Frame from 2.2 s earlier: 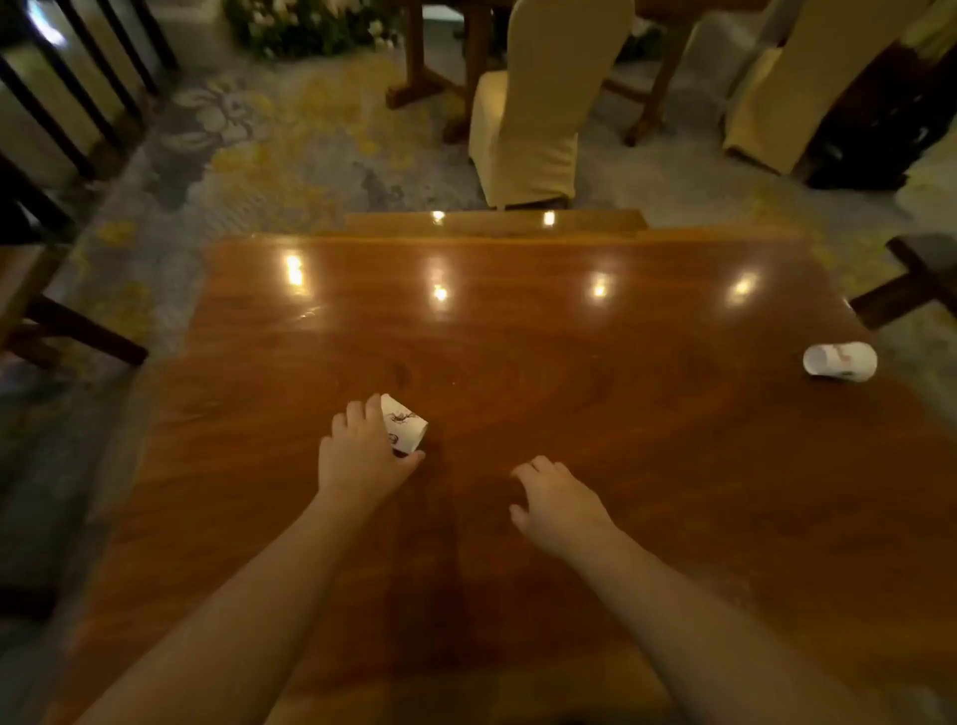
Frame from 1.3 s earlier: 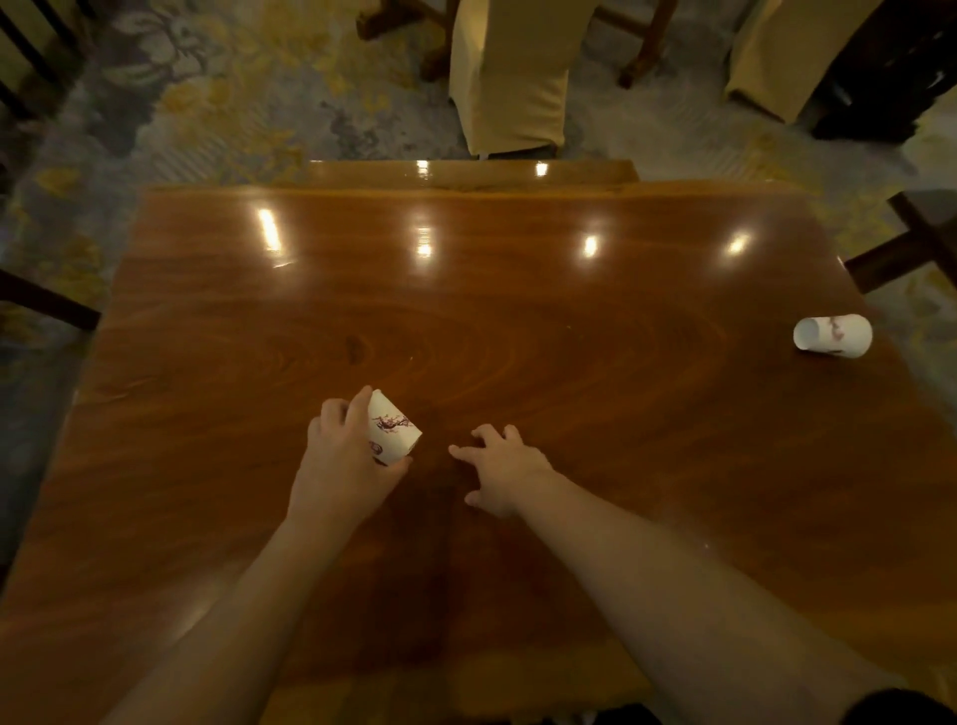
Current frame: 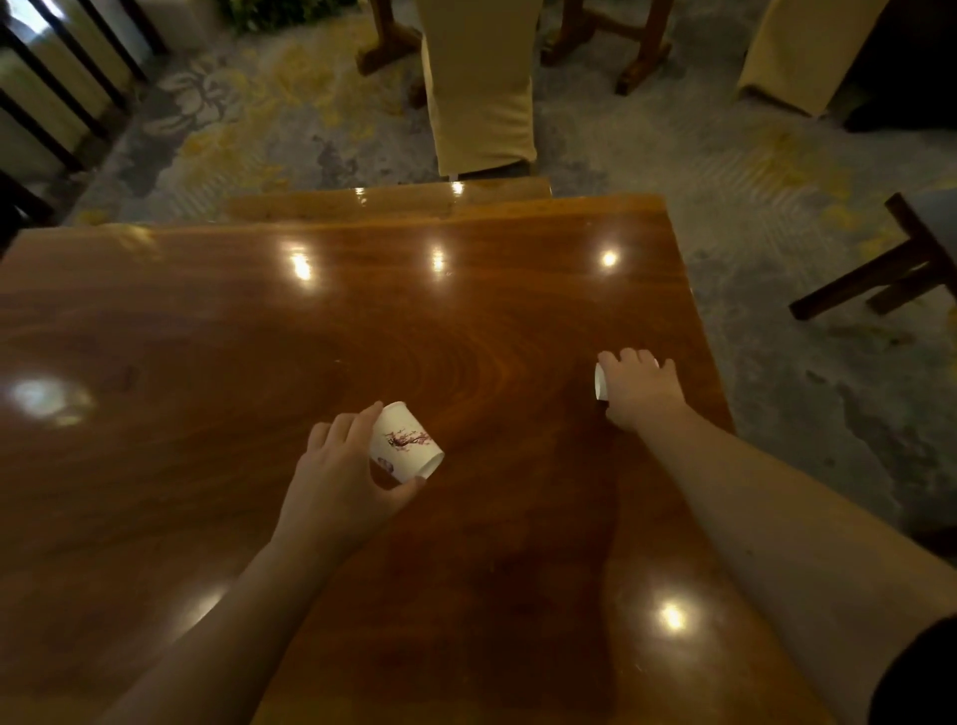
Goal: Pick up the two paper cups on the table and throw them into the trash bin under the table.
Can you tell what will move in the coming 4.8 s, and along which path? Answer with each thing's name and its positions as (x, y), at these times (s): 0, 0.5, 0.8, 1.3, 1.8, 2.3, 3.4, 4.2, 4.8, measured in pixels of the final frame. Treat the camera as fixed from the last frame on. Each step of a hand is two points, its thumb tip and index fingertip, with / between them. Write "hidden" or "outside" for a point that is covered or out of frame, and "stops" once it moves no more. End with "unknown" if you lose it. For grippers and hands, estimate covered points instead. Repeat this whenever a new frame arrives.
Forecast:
white paper cup with red print: (404, 442) (397, 470) (323, 567) outside outside outside outside hidden hidden
white paper cup with red print: (616, 381) (561, 451) (503, 603) outside outside outside outside hidden hidden
left hand: (422, 483)/(374, 396) (417, 507)/(368, 415) (341, 611)/(292, 500) outside outside outside outside/(596, 675) outside outside
right hand: (612, 417)/(602, 358) (559, 474)/(556, 414) (512, 598)/(512, 521) outside outside outside outside/(663, 692) outside outside

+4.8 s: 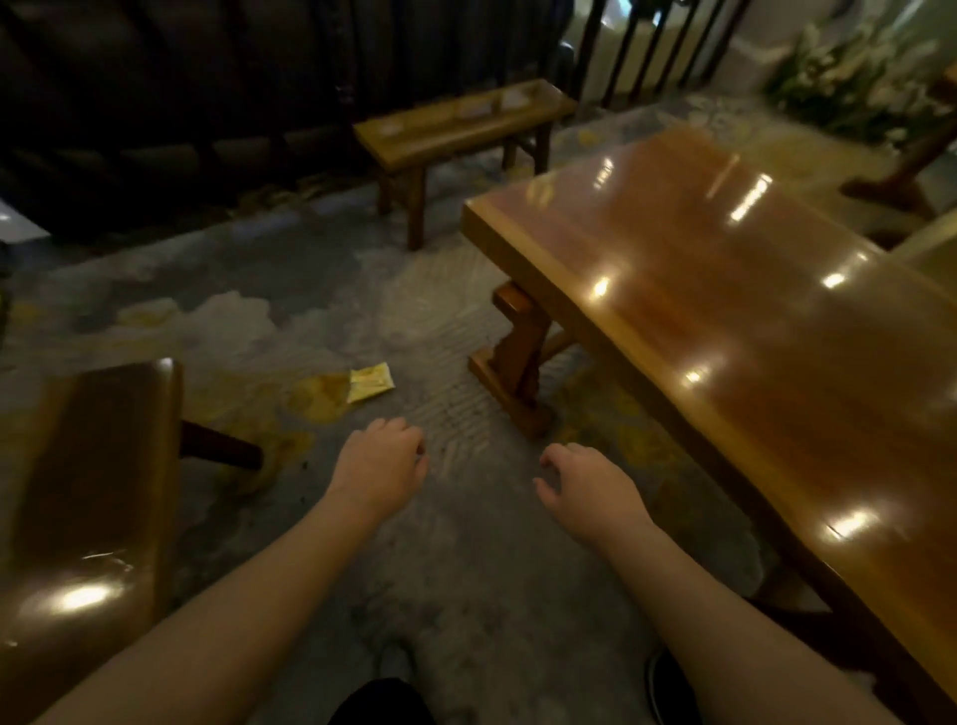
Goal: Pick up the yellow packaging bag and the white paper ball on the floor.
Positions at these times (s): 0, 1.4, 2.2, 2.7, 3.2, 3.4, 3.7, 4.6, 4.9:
yellow packaging bag: (369, 383) (369, 383) (373, 382) (356, 369) (316, 245) (305, 163) (333, 67) (534, 27) (576, 15)
left hand: (428, 454)/(423, 452) (367, 326)/(360, 320) (358, 389)/(361, 372) (347, 372)/(344, 367) (308, 248)/(303, 246) (292, 167)/(291, 165) (322, 71)/(319, 68) (523, 28)/(521, 27) (566, 14)/(562, 14)
right hand: (533, 477)/(538, 463) (401, 318)/(405, 319) (404, 400)/(404, 386) (404, 398)/(409, 394) (349, 256)/(355, 256) (335, 177)/(343, 177) (373, 96)/(383, 98) (555, 49)/(560, 54) (594, 33)/(598, 39)

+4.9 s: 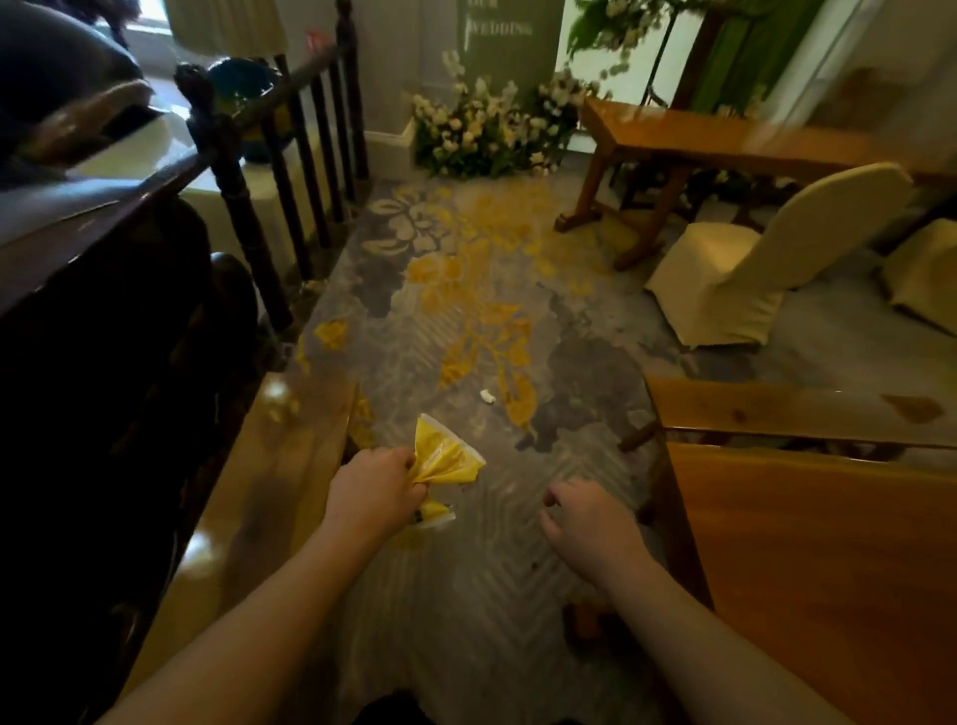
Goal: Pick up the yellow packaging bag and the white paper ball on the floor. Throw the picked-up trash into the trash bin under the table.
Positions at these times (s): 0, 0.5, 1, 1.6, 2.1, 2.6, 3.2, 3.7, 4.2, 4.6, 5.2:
yellow packaging bag: (440, 465) (461, 332) (479, 312) (455, 369) (447, 393) (453, 342) (551, 208) (713, 264) outside outside hidden
white crumpled paper ball: (487, 396) (487, 396) (487, 396) (487, 396) (483, 397) (487, 357) (585, 214) (759, 311) outside hidden hidden
left hand: (425, 484)/(410, 482) (451, 340)/(439, 339) (474, 314)/(465, 313) (450, 371)/(444, 371) (441, 394)/(438, 394) (449, 342)/(444, 342) (538, 208)/(540, 206) (689, 268)/(698, 260) (930, 671)/(938, 643) outside unknown
right hand: (541, 508)/(548, 506) (527, 360)/(533, 361) (530, 328)/(534, 331) (491, 386)/(493, 383) (488, 401)/(491, 399) (489, 361)/(491, 361) (583, 222)/(589, 220) (749, 324)/(769, 321) outside unknown

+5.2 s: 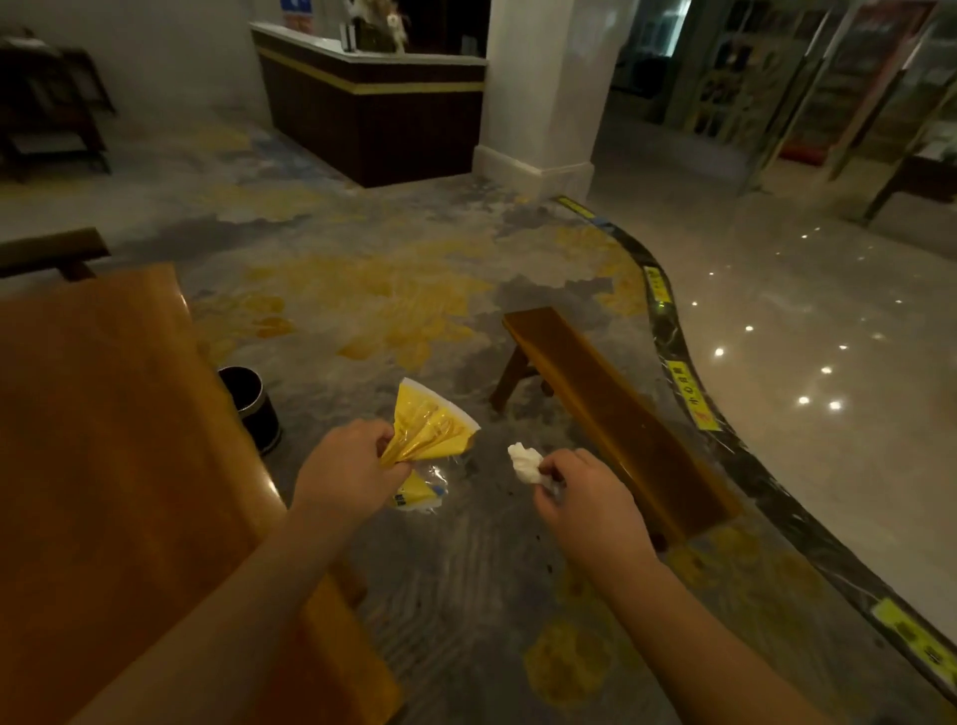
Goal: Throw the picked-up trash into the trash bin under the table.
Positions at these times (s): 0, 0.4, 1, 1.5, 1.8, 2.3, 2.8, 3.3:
yellow packaging bag: (426, 437) (474, 364) (362, 295) (308, 260) (286, 256) (254, 275) (233, 338) (233, 378)
white crumpled paper ball: (528, 463) (564, 357) (432, 269) (355, 223) (320, 215) (271, 242) (239, 302) (237, 362)
left hand: (411, 462)/(398, 453) (473, 383)/(459, 383) (367, 307)/(356, 310) (312, 270)/(301, 270) (293, 263)/(281, 266) (262, 278)/(258, 284) (237, 335)/(235, 351) (234, 363)/(237, 392)
right hand: (538, 485)/(540, 468) (571, 370)/(566, 358) (440, 278)/(438, 275) (364, 231)/(363, 228) (330, 220)/(328, 218) (281, 242)/(280, 241) (241, 300)/(243, 304) (233, 355)/(231, 360)

